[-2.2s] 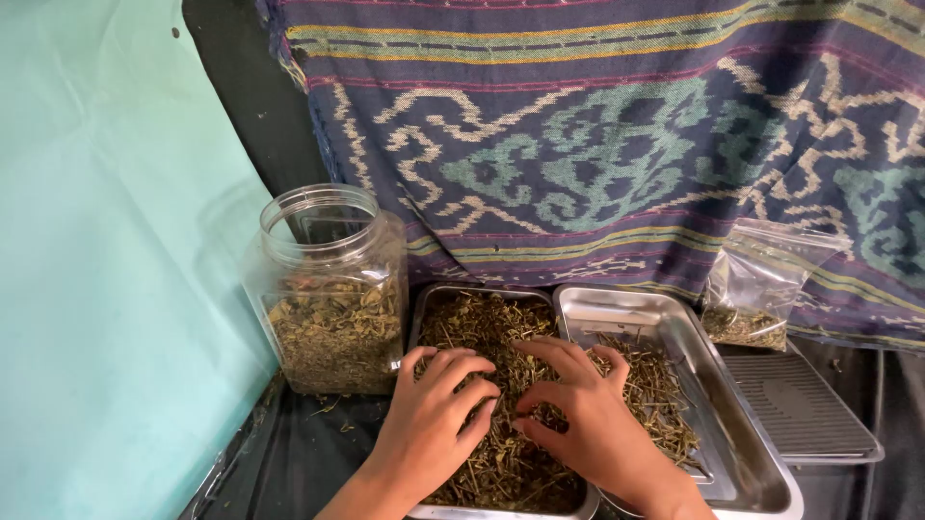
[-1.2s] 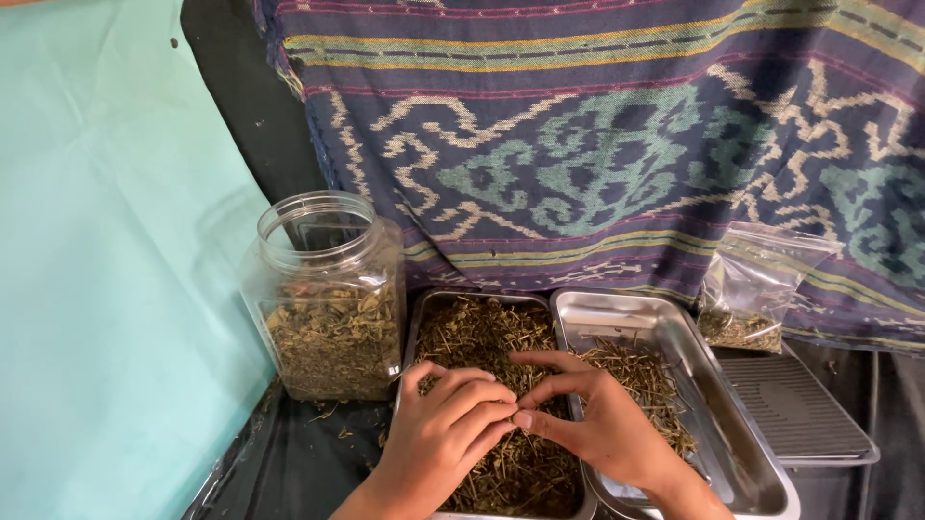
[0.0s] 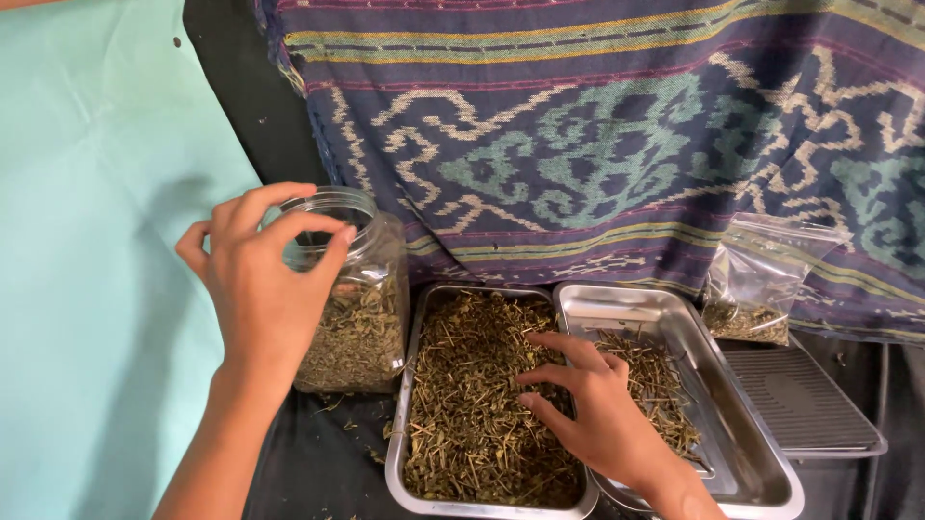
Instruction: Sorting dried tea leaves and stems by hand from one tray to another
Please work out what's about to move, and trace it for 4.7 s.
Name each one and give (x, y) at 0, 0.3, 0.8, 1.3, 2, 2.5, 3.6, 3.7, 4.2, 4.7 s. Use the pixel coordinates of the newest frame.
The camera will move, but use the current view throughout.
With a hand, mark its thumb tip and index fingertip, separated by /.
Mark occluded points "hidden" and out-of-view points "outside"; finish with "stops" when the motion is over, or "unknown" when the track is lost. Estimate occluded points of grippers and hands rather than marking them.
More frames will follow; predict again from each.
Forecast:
left hand: (345, 230)/(340, 235) (462, 354)/(458, 338) (494, 370)/(481, 358) (503, 369)/(499, 368) (493, 385)/(502, 362) (531, 334)/(530, 319) (476, 382)/(476, 376) (476, 380)/(476, 376) (470, 373)/(470, 369) (509, 411)/(506, 395)
right hand: (524, 400)/(516, 389) (522, 400)/(516, 388) (526, 402)/(516, 386) (529, 401)/(523, 384) (529, 399)/(521, 378) (536, 389)/(529, 371) (532, 394)/(530, 377) (533, 394)/(530, 379) (507, 447)/(510, 441) (515, 401)/(509, 399)

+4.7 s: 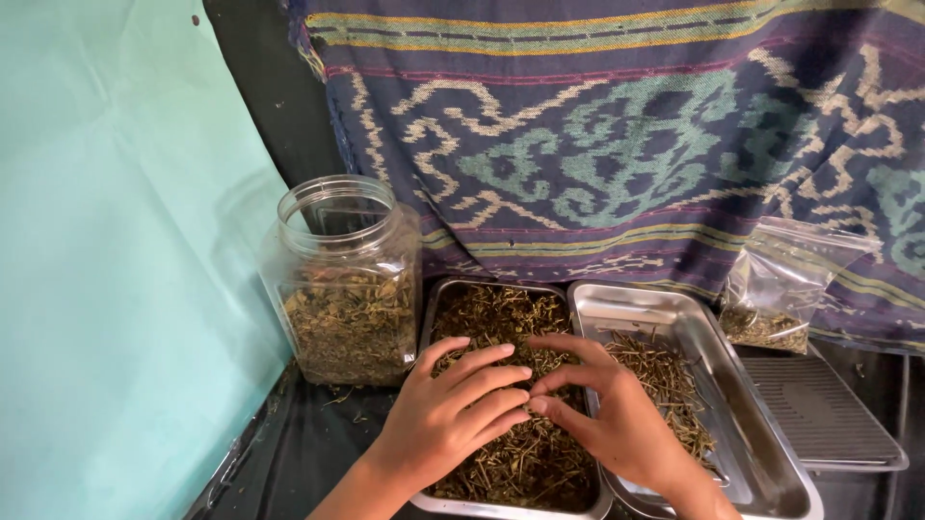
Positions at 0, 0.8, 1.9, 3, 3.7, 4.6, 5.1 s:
dried tea leaf: (530, 400) (366, 188) hidden hidden hidden hidden hidden
left hand: (526, 412)/(524, 396) (357, 194)/(362, 200) (505, 386)/(512, 378) (503, 383)/(503, 379) (504, 384)/(504, 385) (533, 399)/(532, 397) (539, 409)/(535, 404)
right hand: (532, 402)/(526, 400) (560, 375)/(551, 369) (539, 407)/(540, 402) (540, 399)/(537, 396) (529, 416)/(533, 412) (540, 389)/(537, 388) (541, 383)/(529, 362)

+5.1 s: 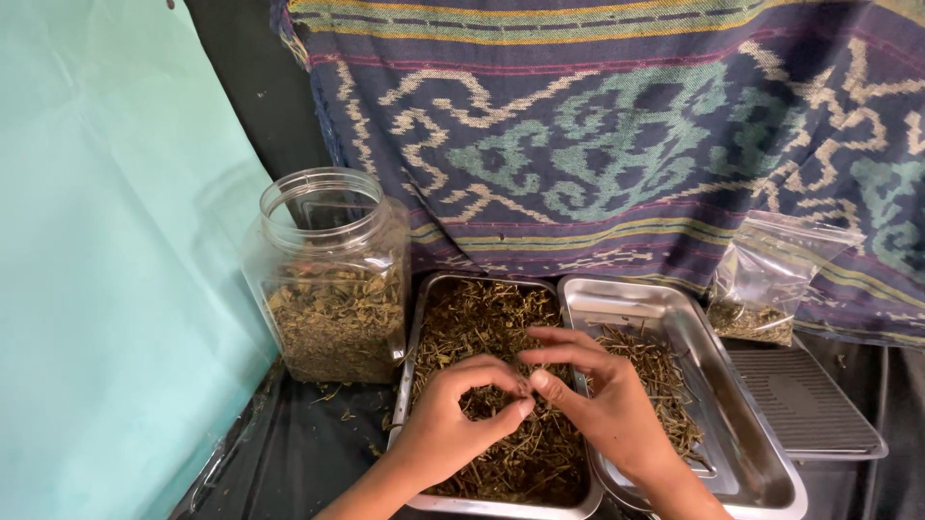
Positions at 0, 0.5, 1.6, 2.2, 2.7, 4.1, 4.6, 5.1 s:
thin dried tea stem: (530, 390) (527, 377) (537, 392) (524, 400) (584, 351) hidden hidden hidden
left hand: (530, 404)/(526, 399) (513, 378)/(516, 367) (509, 398)/(511, 375) (516, 399)/(515, 396) (487, 379)/(487, 382) (496, 346)/(480, 383) (478, 470)/(479, 366) (496, 390)/(497, 339)
right hand: (532, 378)/(520, 357) (542, 381)/(539, 383) (548, 399)/(546, 402) (529, 402)/(528, 406) (591, 366)/(588, 360) (543, 392)/(538, 387) (523, 466)/(523, 365) (527, 396)/(530, 367)

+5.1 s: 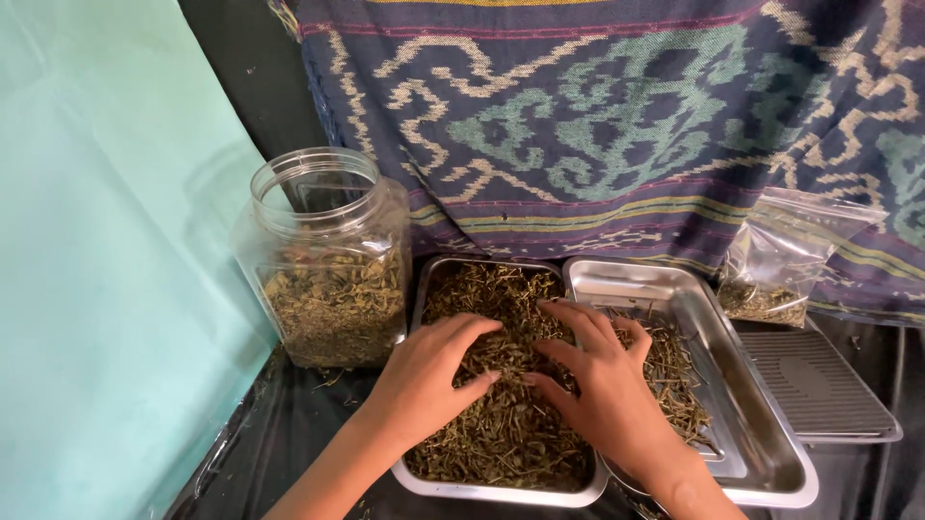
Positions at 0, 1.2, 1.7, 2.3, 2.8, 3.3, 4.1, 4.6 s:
thin dried tea stem: hidden hidden (545, 393) (525, 374) (525, 373) (608, 329) hidden hidden
left hand: (499, 376)/(500, 324) (474, 379)/(463, 371) (476, 362)/(479, 355) (515, 382)/(515, 372) (528, 381)/(522, 370) (488, 358)/(488, 353) (498, 366)/(495, 361) (498, 365)/(493, 365)
right hand: (531, 382)/(534, 353) (542, 375)/(544, 374) (550, 405)/(549, 404) (539, 381)/(538, 383) (528, 377)/(517, 377) (616, 343)/(614, 343) (541, 411)/(539, 411) (534, 442)/(532, 432)

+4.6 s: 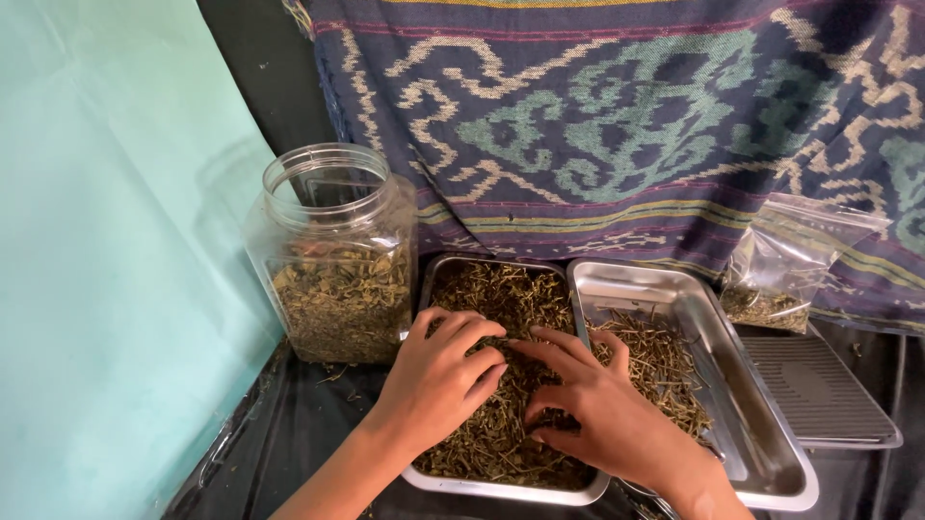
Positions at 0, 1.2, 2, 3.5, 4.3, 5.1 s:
dried tea leaf: hidden hidden (537, 403) (320, 175) hidden hidden
left hand: (503, 362)/(498, 362) (503, 366)/(501, 366) (519, 379)/(522, 369) (325, 177)/(330, 197) (485, 354)/(489, 349) (501, 370)/(498, 359)
right hand: (537, 439)/(536, 429) (551, 409)/(551, 406) (538, 414)/(542, 410) (539, 375)/(525, 369) (534, 372)/(529, 366) (547, 369)/(543, 361)

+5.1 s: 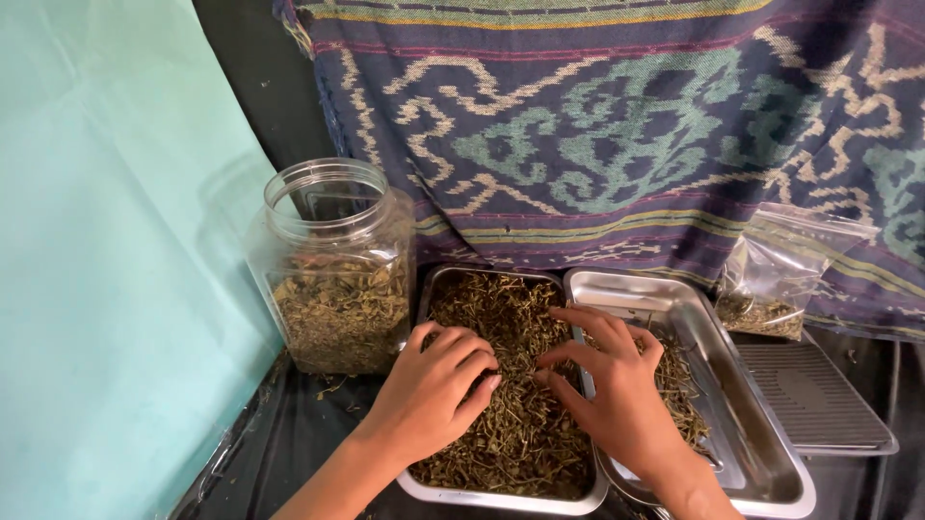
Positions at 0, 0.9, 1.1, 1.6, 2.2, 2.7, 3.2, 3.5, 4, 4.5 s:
thin dried tea stem: hidden hidden (533, 401) (529, 387) (524, 376) (520, 383) hidden hidden hidden hidden
left hand: (498, 378)/(495, 368) (497, 377)/(492, 371) (507, 391)/(503, 380) (516, 393)/(509, 390) (504, 373)/(504, 373) (513, 388)/(511, 382) (501, 373)/(503, 369) (498, 374)/(499, 368) (514, 468)/(493, 448) (507, 449)/(491, 448)
right hand: (543, 377)/(540, 369) (529, 427)/(539, 428) (536, 410)/(537, 416) (536, 390)/(537, 391) (543, 385)/(549, 395) (526, 404)/(523, 386) (527, 446)/(534, 443) (527, 450)/(530, 454) (626, 342)/(628, 344) (574, 360)/(577, 361)

